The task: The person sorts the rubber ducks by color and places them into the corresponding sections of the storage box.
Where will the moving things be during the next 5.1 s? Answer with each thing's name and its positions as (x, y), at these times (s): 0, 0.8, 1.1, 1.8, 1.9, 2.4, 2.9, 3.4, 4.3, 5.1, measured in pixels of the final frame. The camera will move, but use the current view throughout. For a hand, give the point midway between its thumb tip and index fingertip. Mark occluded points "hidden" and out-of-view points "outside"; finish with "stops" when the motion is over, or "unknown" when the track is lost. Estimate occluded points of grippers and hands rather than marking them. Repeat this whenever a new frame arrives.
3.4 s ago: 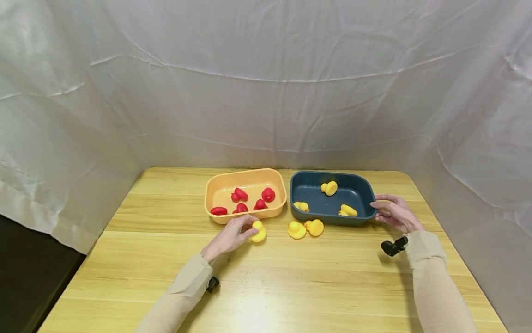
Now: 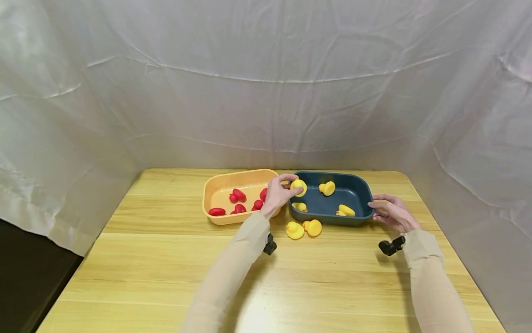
yellow rubber duck: (298, 188) (315, 188) stops
left hand: (302, 184) (298, 190) (293, 217) (293, 229) (292, 229) (291, 231) (292, 232) (292, 234) (293, 235) (295, 223)

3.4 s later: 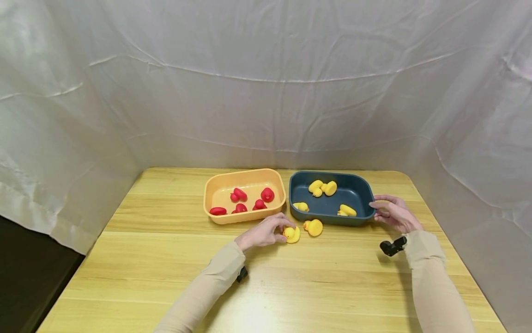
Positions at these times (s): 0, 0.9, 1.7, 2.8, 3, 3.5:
yellow rubber duck: (292, 235) (292, 231) (294, 221) (301, 200) (302, 196) (305, 193)
left hand: (293, 234) (294, 235) (297, 223) (304, 201) (306, 196) (309, 194)

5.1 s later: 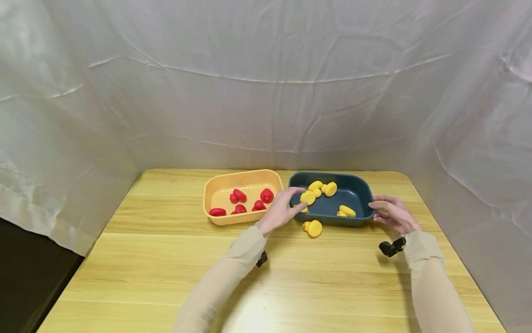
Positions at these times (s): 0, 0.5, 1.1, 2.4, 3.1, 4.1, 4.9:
yellow rubber duck: (313, 228) (313, 228) (313, 228) (314, 239) (315, 241) (314, 215) (322, 194)
left hand: (308, 197) (311, 211) (315, 225) (317, 237) (317, 239) (315, 215) (323, 194)

